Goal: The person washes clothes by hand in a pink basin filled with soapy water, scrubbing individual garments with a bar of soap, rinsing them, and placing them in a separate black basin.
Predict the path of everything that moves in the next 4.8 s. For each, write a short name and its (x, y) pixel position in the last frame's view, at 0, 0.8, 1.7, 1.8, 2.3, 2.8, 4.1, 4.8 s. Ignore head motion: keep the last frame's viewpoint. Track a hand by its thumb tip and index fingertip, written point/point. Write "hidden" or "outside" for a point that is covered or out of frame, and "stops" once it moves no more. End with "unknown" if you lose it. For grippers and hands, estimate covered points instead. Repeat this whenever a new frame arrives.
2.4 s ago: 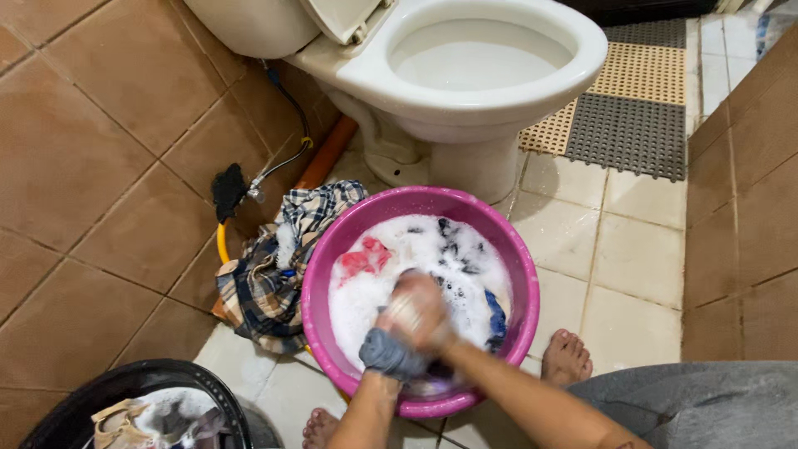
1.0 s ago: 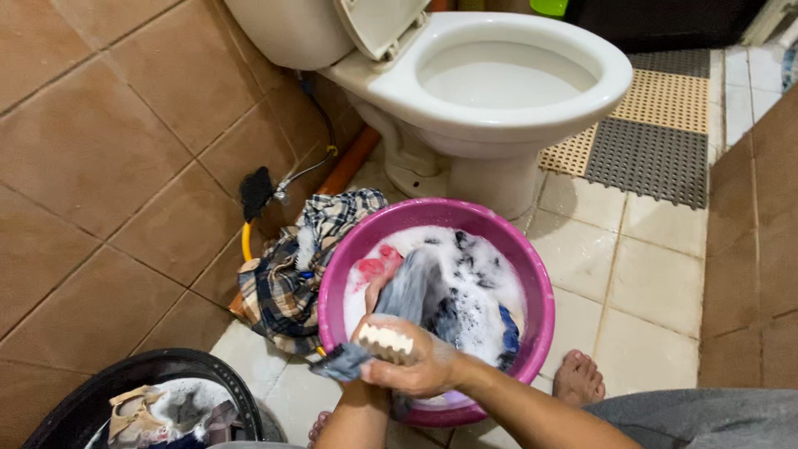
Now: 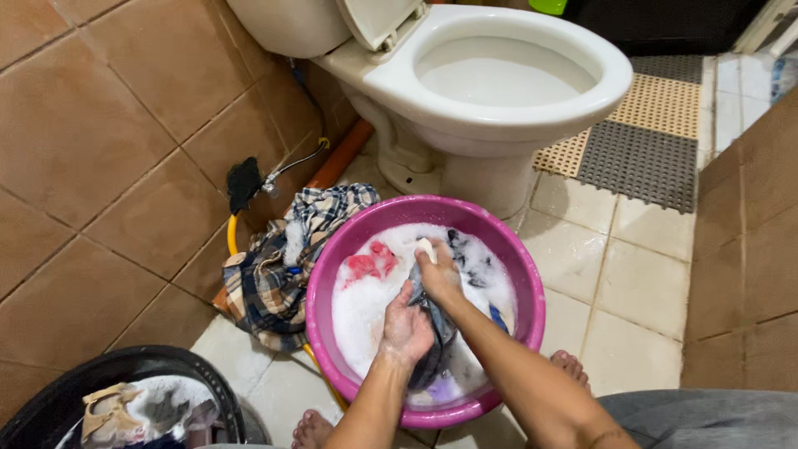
grey-blue garment: (430, 327) (412, 340) (421, 338) (432, 321) (426, 349) (397, 317) (426, 332) (406, 348)
cream ridged soap bar: (426, 251) (379, 307) (410, 269) (389, 309) (401, 314) (464, 283) (434, 293) (411, 311)
left hand: (401, 283)/(430, 278) (367, 293)/(396, 282) (386, 288)/(406, 278) (384, 286)/(403, 277) (377, 299)/(401, 293) (375, 285)/(404, 279) (402, 304)/(428, 303) (387, 306)/(409, 301)
right hand: (412, 266)/(424, 245) (379, 328)/(376, 293) (392, 284)/(397, 271) (388, 305)/(387, 289) (394, 334)/(387, 307) (427, 287)/(431, 271) (418, 303)/(421, 286) (399, 295)/(407, 303)

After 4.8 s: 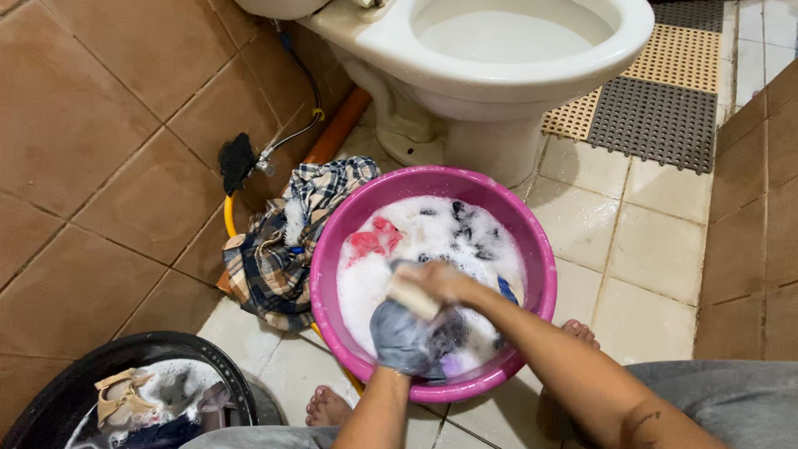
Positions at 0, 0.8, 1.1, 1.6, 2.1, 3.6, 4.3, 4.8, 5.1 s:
grey-blue garment: (409, 334) (423, 305) (415, 323) (421, 289) (401, 304) (436, 335) (429, 296) (421, 287) (424, 315)
cream ridged soap bar: (413, 297) (401, 330) (427, 268) (461, 226) (408, 315) (438, 269) (392, 349) (391, 337) hidden
left hand: (388, 292)/(411, 286) (384, 276)/(406, 280) (369, 277)/(398, 271) (400, 266)/(416, 267) (395, 264)/(411, 263) (397, 286)/(419, 280) (386, 287)/(412, 281) (374, 286)/(391, 281) (382, 267)/(408, 257)
right hand: (399, 281)/(408, 288) (397, 325)/(404, 294) (409, 282)/(406, 283) (443, 241)/(433, 224) (405, 338)/(403, 323) (422, 275)/(423, 257) (390, 316)/(390, 302) (389, 329)/(375, 305) (390, 226)/(382, 215)

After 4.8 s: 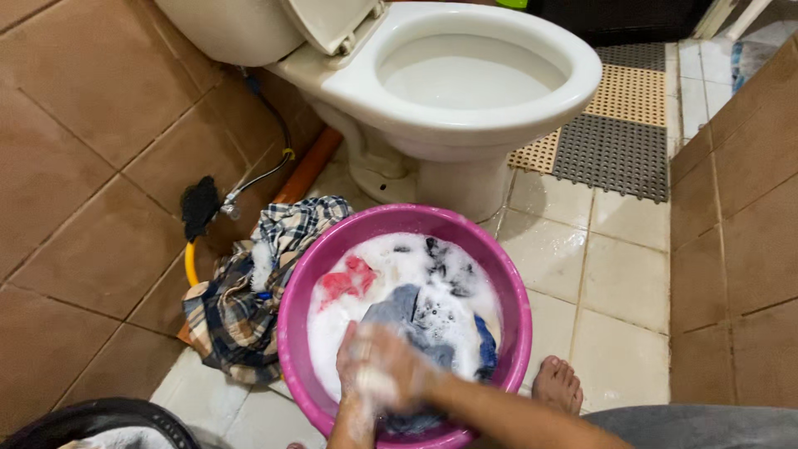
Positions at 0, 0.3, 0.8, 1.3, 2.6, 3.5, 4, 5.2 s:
grey-blue garment: (405, 324) (409, 356) (413, 371) (433, 368) (425, 386) (415, 379) (415, 350) (428, 365)
left hand: (358, 324)/(375, 317) (365, 305)/(392, 294) (375, 294)/(401, 291) (402, 310)/(418, 310) (403, 287)/(421, 285) (390, 296)/(409, 287) (370, 312)/(388, 307) (400, 302)/(416, 310)
right hand: (372, 372)/(357, 347) (372, 262)/(365, 251) (383, 319)/(386, 293) (409, 298)/(422, 285) (389, 301)/(411, 283) (377, 314)/(391, 313) (417, 287)/(434, 288) (416, 279)/(424, 290)

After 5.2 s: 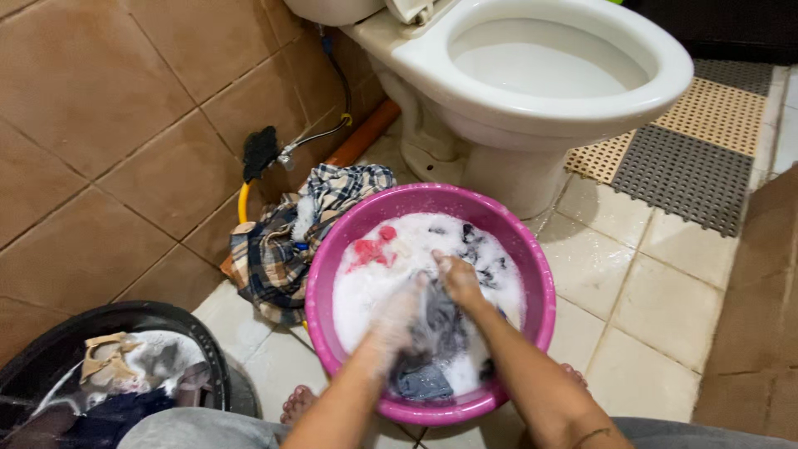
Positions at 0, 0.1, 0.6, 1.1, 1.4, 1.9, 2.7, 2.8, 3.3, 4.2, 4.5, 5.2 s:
grey-blue garment: (431, 339) (421, 302) (426, 283) (421, 327) (419, 315) (420, 310) (421, 293) (407, 308) (420, 297) (441, 277) (422, 297) (428, 287)
left hand: (414, 275)/(428, 285) (386, 265)/(407, 270) (363, 229)/(400, 225) (419, 282)/(424, 278) (404, 278)/(410, 283) (411, 267)/(429, 273) (394, 261)/(420, 259) (408, 268)/(429, 266) (392, 282)/(411, 281) (411, 283)/(416, 290) (423, 277)/(442, 278) (409, 256)/(417, 260)
right hand: (435, 257)/(440, 270) (449, 255)/(454, 257) (461, 295)/(448, 278) (401, 278)/(412, 269) (417, 271)/(425, 277) (413, 260)/(427, 264) (433, 267)/(432, 250) (399, 279)/(412, 283) (444, 270)/(454, 278) (478, 228)/(463, 236) (407, 267)/(411, 278) (444, 296)/(448, 286)

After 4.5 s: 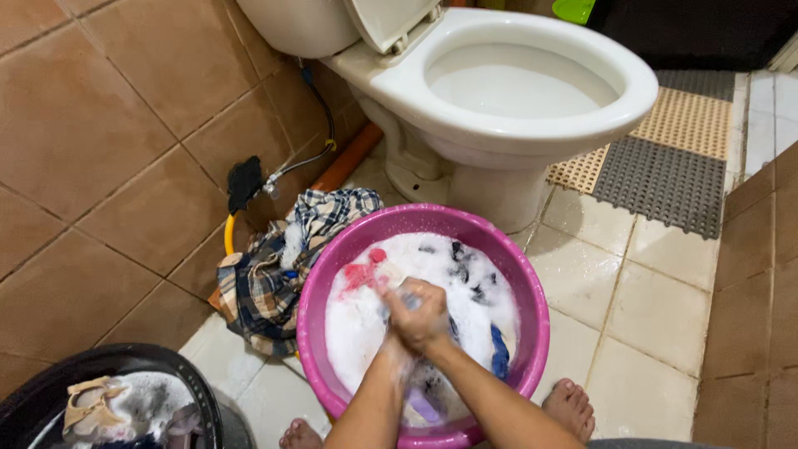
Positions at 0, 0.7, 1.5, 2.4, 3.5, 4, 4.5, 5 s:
grey-blue garment: (414, 309) (419, 298) (398, 282) (412, 316) (401, 290) (382, 308) (384, 320) (382, 289)
left hand: (414, 288)/(433, 289) (399, 269)/(407, 272) (359, 266)/(363, 271) (398, 277)/(418, 276) (353, 254)/(357, 269) (390, 287)/(408, 284) (374, 318)/(382, 323) (318, 268)/(369, 257)
right hand: (398, 279)/(402, 291) (436, 307)/(439, 296) (420, 251)/(427, 256) (395, 287)/(400, 289) (447, 275)/(464, 270) (410, 281)/(408, 273) (389, 271)/(400, 247) (457, 255)/(444, 247)

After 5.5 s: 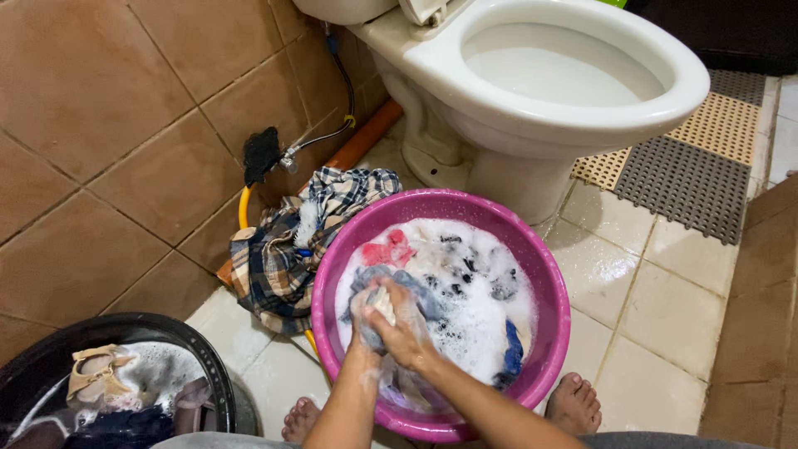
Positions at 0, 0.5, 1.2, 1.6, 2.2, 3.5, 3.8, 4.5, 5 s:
grey-blue garment: (401, 299) (392, 314) (390, 304) (400, 298) (421, 281) (432, 329) (425, 297) (449, 319) (439, 274)
cream ridged soap bar: (380, 306) (423, 287) (390, 344) (401, 333) hidden hidden hidden hidden hidden
left hand: (378, 279)/(397, 282) (401, 285)/(435, 292) (387, 286)/(413, 282) (402, 297)/(424, 292) (381, 255)/(406, 251) (434, 283)/(442, 291) (432, 276)/(422, 275) (415, 275)/(434, 274) (416, 234)/(430, 236)
right hand: (382, 305)/(382, 282) (405, 300)/(412, 287) (394, 337)/(407, 309) (402, 328)/(397, 312) (459, 275)/(448, 269) (436, 261)/(436, 274) (453, 286)/(446, 282) (435, 257)/(447, 249) (465, 318)/(457, 298)

